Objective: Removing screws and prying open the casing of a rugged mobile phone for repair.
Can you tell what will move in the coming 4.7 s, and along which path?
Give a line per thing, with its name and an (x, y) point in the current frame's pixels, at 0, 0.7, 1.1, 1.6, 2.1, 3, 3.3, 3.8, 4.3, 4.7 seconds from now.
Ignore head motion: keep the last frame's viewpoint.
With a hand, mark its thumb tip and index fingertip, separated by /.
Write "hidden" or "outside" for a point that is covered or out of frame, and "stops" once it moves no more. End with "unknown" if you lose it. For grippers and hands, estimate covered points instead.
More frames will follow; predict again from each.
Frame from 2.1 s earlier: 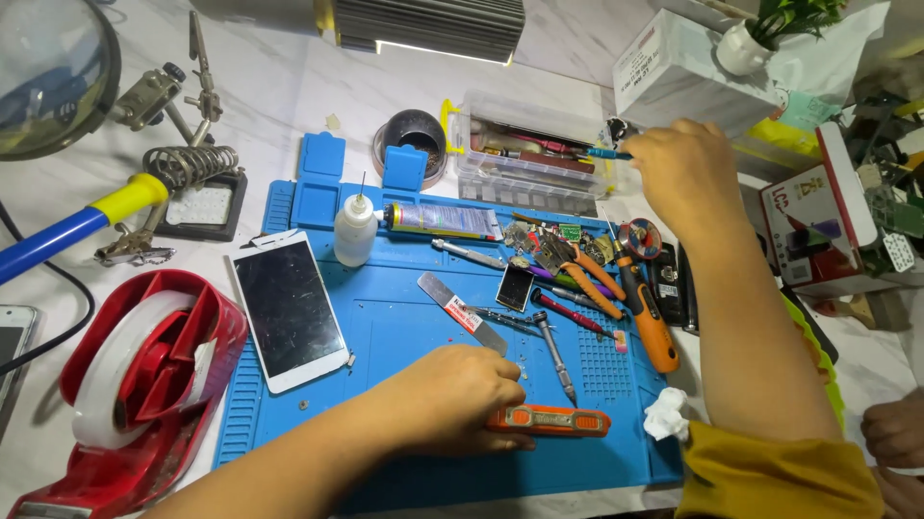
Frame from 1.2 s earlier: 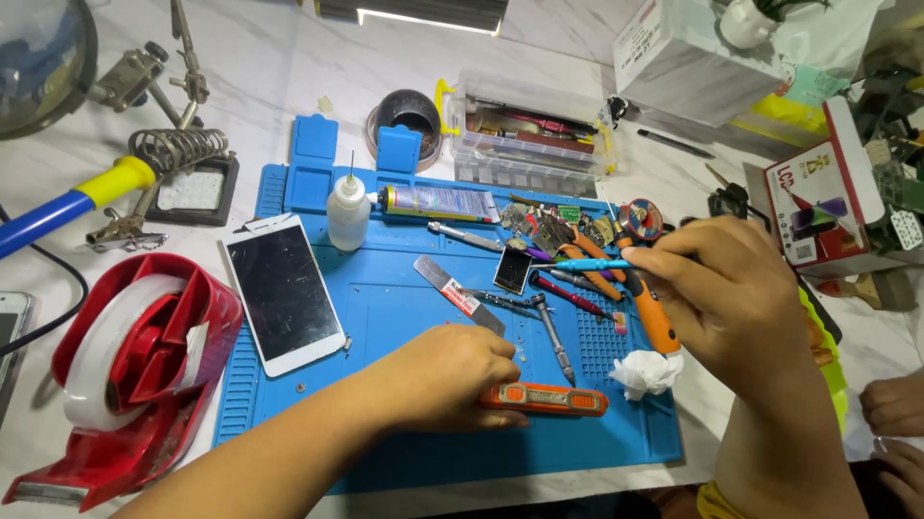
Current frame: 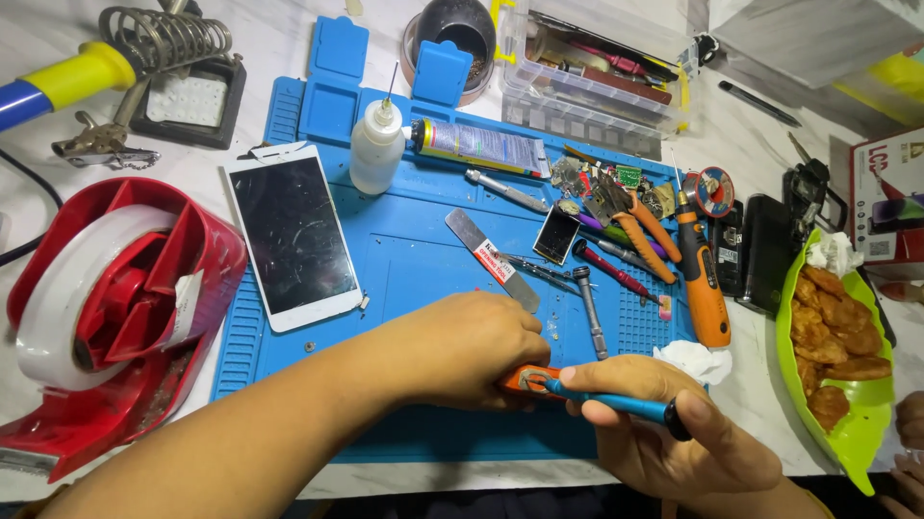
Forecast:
blue precision screwdriver with black cap: (621, 404) (616, 405) (594, 429) (587, 417) (585, 417) (604, 407) (607, 404) (606, 386) (596, 421) (610, 416)
right hand: (598, 417)/(602, 379) (594, 424)/(631, 389) (570, 420)/(644, 436) (555, 405)/(642, 432) (552, 424)/(648, 431) (572, 424)/(620, 406) (586, 398)/(661, 401) (598, 399)/(667, 379) (571, 419)/(652, 418) (583, 411)/(665, 419)

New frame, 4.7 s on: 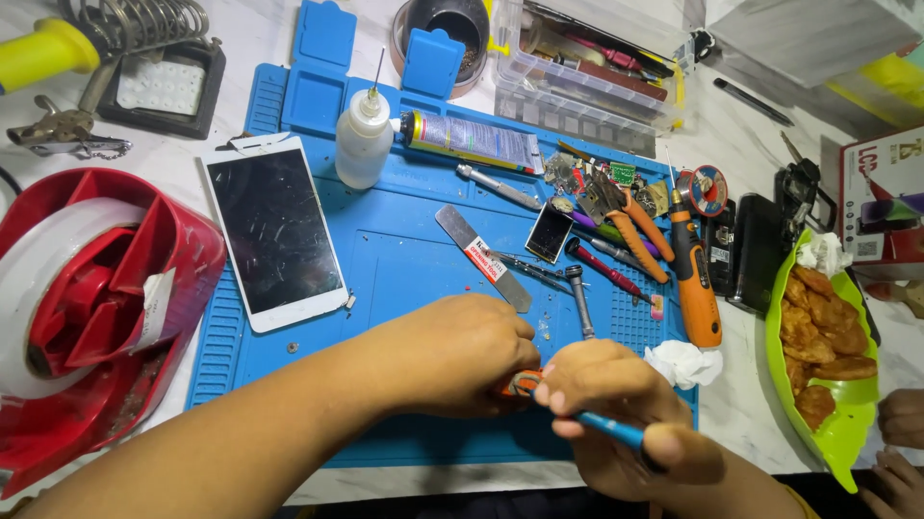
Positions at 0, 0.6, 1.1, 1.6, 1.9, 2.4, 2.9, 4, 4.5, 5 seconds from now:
orange rugged mobile phone: (525, 385) (518, 387) (528, 387) (525, 385) (524, 382) (521, 383) (516, 385) (553, 384) stops
blue precision screwdriver with black cap: (599, 422) (612, 402) (624, 384) (610, 397) (593, 417) (600, 410) (607, 396) (627, 318) (611, 332) (600, 326)
right hand: (572, 415)/(658, 427) (578, 412)/(675, 400) (589, 395)/(693, 374) (571, 402)/(686, 400) (551, 412)/(643, 450) (581, 411)/(630, 415) (594, 400)/(656, 401) (615, 335)/(682, 273) (588, 354)/(666, 292) (583, 347)/(646, 280)

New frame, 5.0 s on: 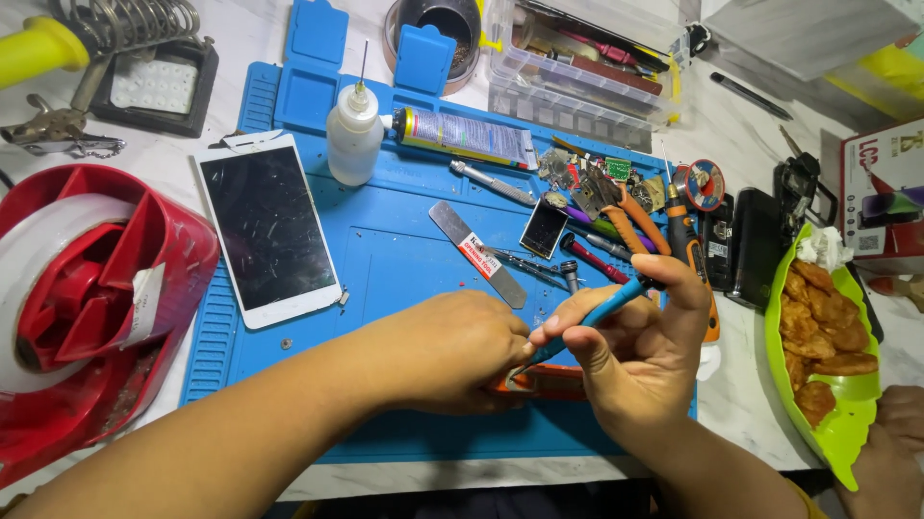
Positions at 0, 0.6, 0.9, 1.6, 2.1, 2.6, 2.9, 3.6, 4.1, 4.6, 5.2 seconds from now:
orange rugged mobile phone: (549, 382) (548, 381) (547, 380) (549, 382) (535, 385) (548, 381) (551, 383) (533, 369) stops
blue precision screwdriver with black cap: (592, 317) (602, 325) (605, 336) (602, 333) (594, 344) (620, 338) (678, 353) (663, 390) (655, 385) (648, 369) (643, 384)
left hand: (505, 403)/(490, 376) (510, 401)/(505, 376) (515, 402)/(504, 375) (511, 398)/(504, 374) (518, 388)/(503, 376) (510, 398)/(504, 378) (492, 397)/(489, 378) (505, 396)/(470, 384) stops
right hand: (575, 338)/(638, 270) (581, 346)/(653, 286) (581, 355)/(655, 300) (584, 351)/(656, 298) (570, 363)/(634, 298) (592, 355)/(669, 313) (652, 358)/(742, 336) (635, 395)/(734, 388) (628, 392)/(723, 385) (623, 376)/(718, 365) (613, 394)/(705, 397)

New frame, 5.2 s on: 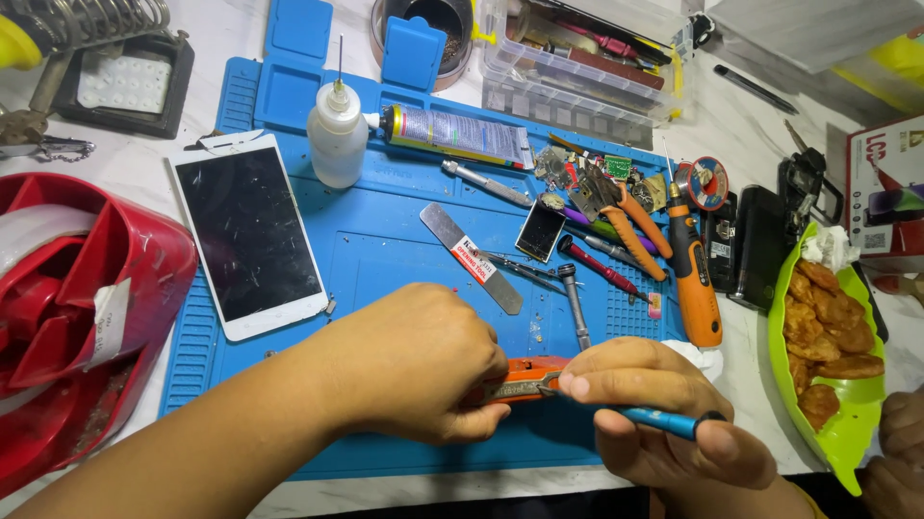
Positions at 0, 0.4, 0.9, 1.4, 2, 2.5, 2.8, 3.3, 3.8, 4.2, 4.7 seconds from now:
orange rugged mobile phone: (523, 381) (520, 381) (518, 383) (549, 307) (537, 308) (543, 338) (551, 370) (561, 382) (561, 383) (557, 378) (552, 372)
blue precision screwdriver with black cap: (644, 415) (610, 419) (625, 413) (738, 255) (663, 275) (604, 291) (678, 349) (716, 425) (705, 435) (711, 435) (710, 443)
left hand: (495, 413)/(461, 400) (493, 412)/(457, 398) (494, 416)/(458, 399) (527, 343)/(506, 328) (528, 327)/(554, 298) (523, 264)/(533, 279) (526, 308)/(544, 289) (540, 338)/(534, 335) (539, 339)/(533, 337) (541, 338)/(536, 335) (551, 339)/(537, 337)
right hand: (612, 421)/(714, 439) (624, 452)/(598, 402) (601, 413)/(683, 421) (698, 256)/(755, 237) (536, 320)/(562, 224) (573, 327)/(612, 234) (671, 356)/(641, 330) (666, 435)/(820, 456) (676, 454)/(806, 469) (643, 446)/(834, 474) (649, 410)/(755, 426)

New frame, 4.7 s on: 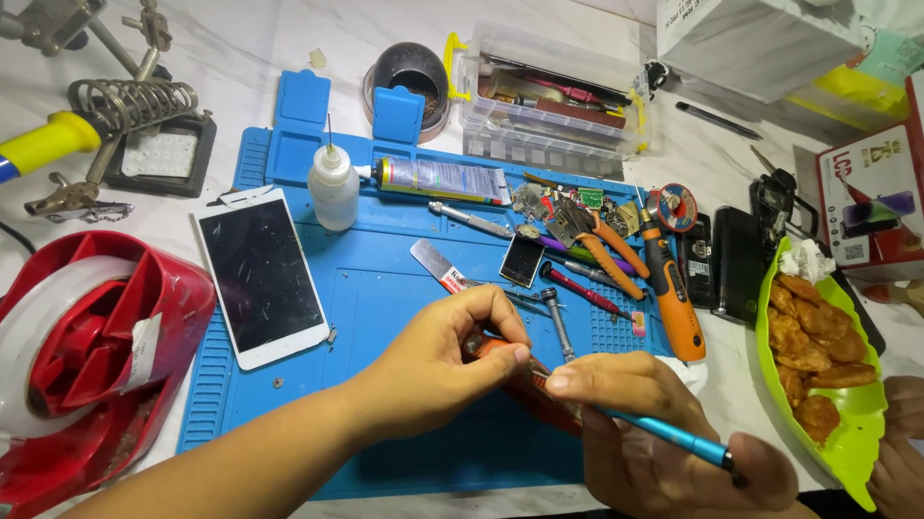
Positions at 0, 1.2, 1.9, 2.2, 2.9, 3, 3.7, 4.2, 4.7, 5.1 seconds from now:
orange rugged mobile phone: (531, 382) (550, 382) (560, 389) (570, 398) (589, 424) (583, 421) (543, 421) (536, 416) (529, 415) (522, 405)
blue precision screwdriver with black cap: (650, 425) (644, 287) (659, 295) (674, 296) (684, 300) (686, 303) (623, 381) (591, 385) (580, 390) (560, 388)
left hand: (528, 353)/(516, 352) (502, 399)/(549, 330) (527, 404)/(537, 345) (530, 394)/(533, 346) (532, 397)/(549, 366) (533, 403)/(546, 370) (499, 412)/(509, 377) (498, 413)/(499, 378) (491, 411)/(489, 380) (492, 405)/(484, 381)
right hand: (606, 405)/(673, 403) (598, 289)/(695, 256) (615, 298)/(716, 267) (625, 297)/(737, 268) (631, 302)/(739, 275) (632, 303)/(741, 276) (562, 399)/(695, 392) (534, 402)/(616, 392) (518, 395)/(640, 403) (534, 393)/(572, 385)

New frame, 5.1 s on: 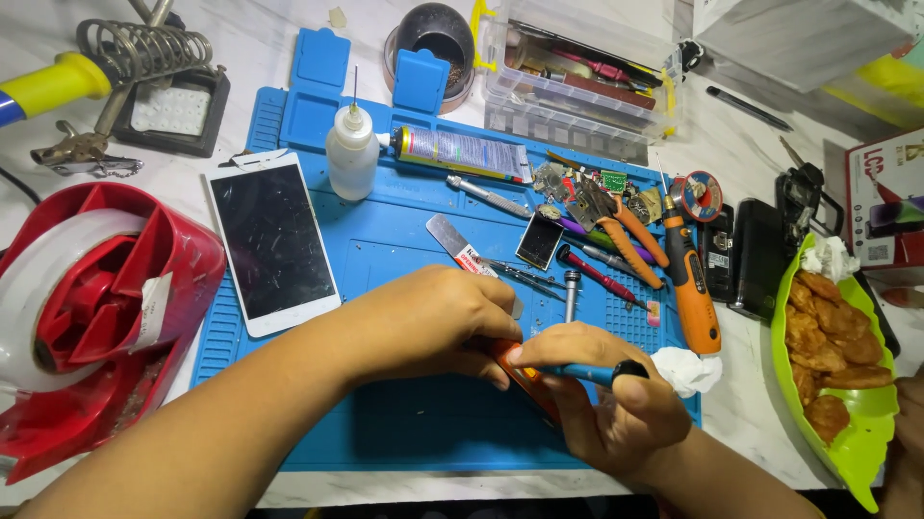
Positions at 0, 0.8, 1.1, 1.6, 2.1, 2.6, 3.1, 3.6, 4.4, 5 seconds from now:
blue precision screwdriver with black cap: (589, 373) (598, 375) (593, 379) (584, 390) (598, 393) (583, 397) (584, 410) (618, 404) (601, 391) (587, 413)
left hand: (506, 388)/(499, 363) (504, 391)/(498, 363) (504, 393)/(495, 363) (504, 390)/(501, 362) (503, 395)/(489, 367) (511, 411)/(493, 374) (508, 412)/(496, 380) (508, 416)/(494, 378) (509, 415)/(495, 379) (514, 411)/(487, 380)
right hand: (557, 377)/(607, 370) (566, 373)/(648, 388) (552, 380)/(645, 397) (561, 381)/(624, 417) (564, 385)/(637, 424) (554, 423)/(632, 421) (564, 421)/(614, 433) (597, 395)/(548, 388) (560, 393)/(595, 385) (554, 423)/(608, 447)

